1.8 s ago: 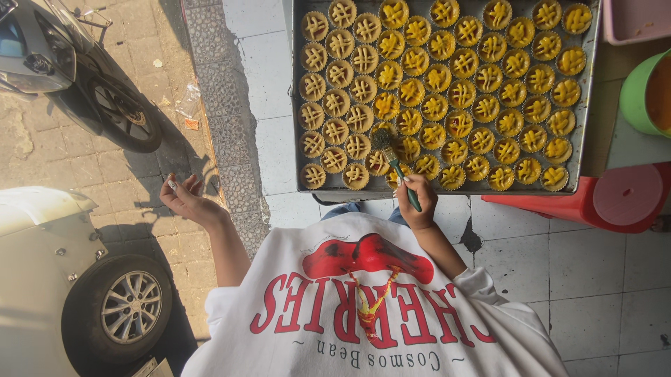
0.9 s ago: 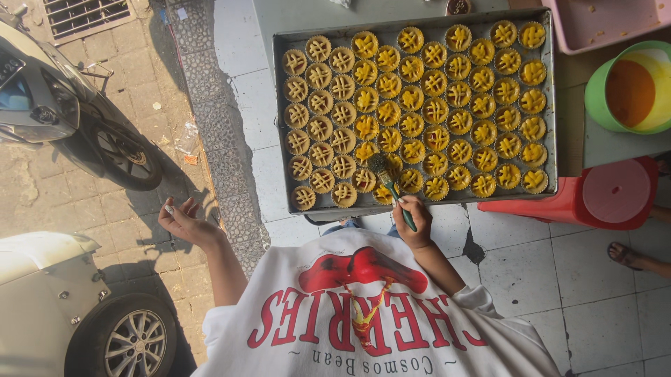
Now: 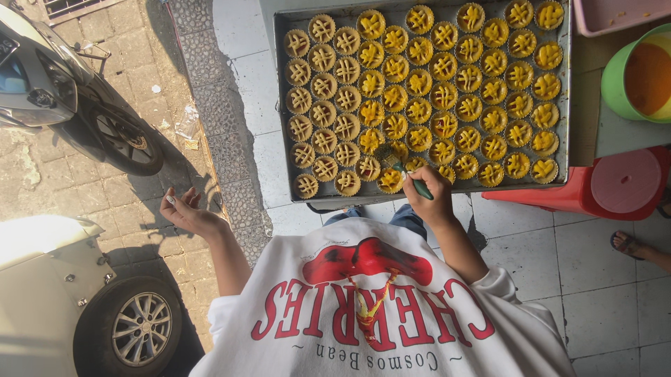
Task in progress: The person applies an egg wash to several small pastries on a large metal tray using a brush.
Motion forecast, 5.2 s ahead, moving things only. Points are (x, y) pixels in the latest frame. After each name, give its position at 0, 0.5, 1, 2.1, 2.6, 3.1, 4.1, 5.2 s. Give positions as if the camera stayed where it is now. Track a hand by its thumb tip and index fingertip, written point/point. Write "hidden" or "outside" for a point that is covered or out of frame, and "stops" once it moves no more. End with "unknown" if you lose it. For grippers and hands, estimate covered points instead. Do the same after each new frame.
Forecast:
green-handled pastry brush: (406, 172) (406, 162) (661, 129) (666, 116) outside (653, 124) (409, 187) (423, 192)
left hand: (173, 200)/(171, 195) (176, 198)/(172, 193) (211, 159)/(203, 149) (312, 125)/(307, 111) unknown
right hand: (408, 177)/(412, 181) (409, 168)/(411, 173) outside/(668, 167) outside/(668, 145) (666, 121)/outside (658, 149)/(654, 155) (420, 190)/(427, 191) (434, 197)/(441, 199)

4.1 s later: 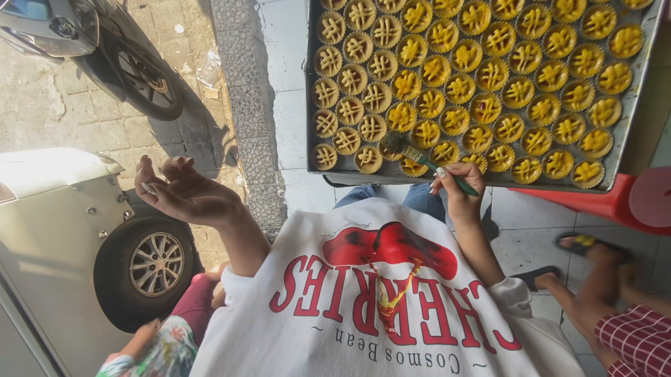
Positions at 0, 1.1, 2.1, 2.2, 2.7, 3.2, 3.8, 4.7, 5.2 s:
green-handled pastry brush: (430, 164) (444, 172) (431, 165) (427, 165) (435, 175) (432, 161) (435, 161) (536, 102) outside
left hand: (151, 189)/(142, 171) (160, 179)/(163, 158) (316, 139)/(303, 114) (316, 141)/(302, 114) (300, 140)/(291, 111) (282, 174)/(269, 144) (287, 233)/(270, 206) (265, 194)/(249, 170) (295, 175)/(268, 140)
right hand: (441, 169)/(449, 172) (455, 179)/(463, 182) (441, 172)/(447, 172) (437, 172)/(443, 174) (447, 179)/(454, 182) (443, 164)/(451, 165) (446, 169)/(453, 167) (566, 123)/(560, 125) outside

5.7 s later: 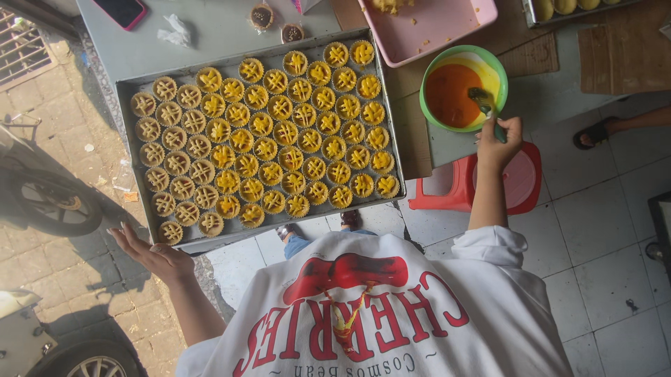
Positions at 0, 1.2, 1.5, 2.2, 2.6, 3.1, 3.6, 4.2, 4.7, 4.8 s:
green-handled pastry brush: (488, 113) (492, 113) (364, 75) (191, 114) (203, 122) (203, 141) (214, 155) (221, 174) stops
left hand: (153, 246)/(123, 224) (137, 277)/(98, 265) (115, 283)/(86, 270) (52, 263)/(39, 246) (49, 250)/(36, 231) (45, 253)/(31, 234) (48, 256)/(35, 237) stops
right hand: (492, 114)/(496, 125) (509, 127)/(509, 139) (388, 90)/(390, 96) (200, 119)/(204, 126) (213, 129)/(216, 138) (214, 148)/(217, 156) (222, 160)/(226, 170) (230, 179)/(236, 189) stops

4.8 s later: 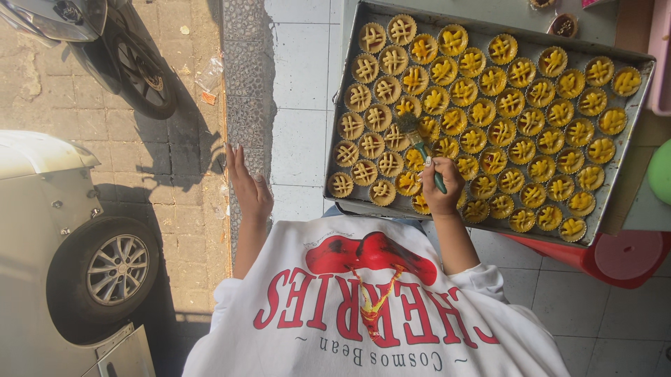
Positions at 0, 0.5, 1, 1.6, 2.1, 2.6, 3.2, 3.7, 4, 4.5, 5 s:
green-handled pastry brush: (423, 152) (434, 142) (427, 132) (420, 170) (420, 170) (428, 178) (431, 175) (428, 160) (416, 176) (429, 172) (421, 190)
left hand: (257, 174)/(239, 143) (254, 175)/(236, 143) (255, 175)/(236, 143) (257, 172)/(243, 140) (286, 167)/(277, 147) (283, 166)/(275, 146) (282, 165)/(273, 146) (274, 166)/(264, 145) (272, 167)/(262, 146) (278, 164)/(267, 144) (280, 175)/(270, 155)
right hand: (430, 161)/(432, 174) (433, 154)/(439, 160) (432, 144)/(436, 149) (427, 180)/(431, 186) (427, 181)/(430, 185) (434, 190)/(438, 195) (434, 183)/(440, 188) (431, 168)/(435, 174) (422, 185)/(426, 191) (445, 175)/(448, 183) (429, 200)/(434, 206)

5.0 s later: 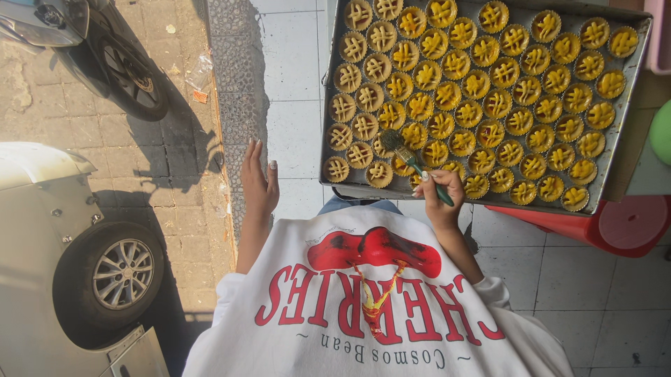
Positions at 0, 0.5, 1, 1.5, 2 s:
green-handled pastry brush: (416, 168) (417, 179) (421, 173) (405, 197) (421, 194)
left hand: (272, 162)/(260, 142) (275, 190)/(266, 171) (274, 202)/(265, 183) (269, 206)/(259, 188) (282, 195)/(273, 176)
right hand: (426, 177)/(431, 183) (424, 188)/(429, 196) (427, 184)/(431, 190) (415, 206)/(420, 210) (432, 202)/(437, 202)

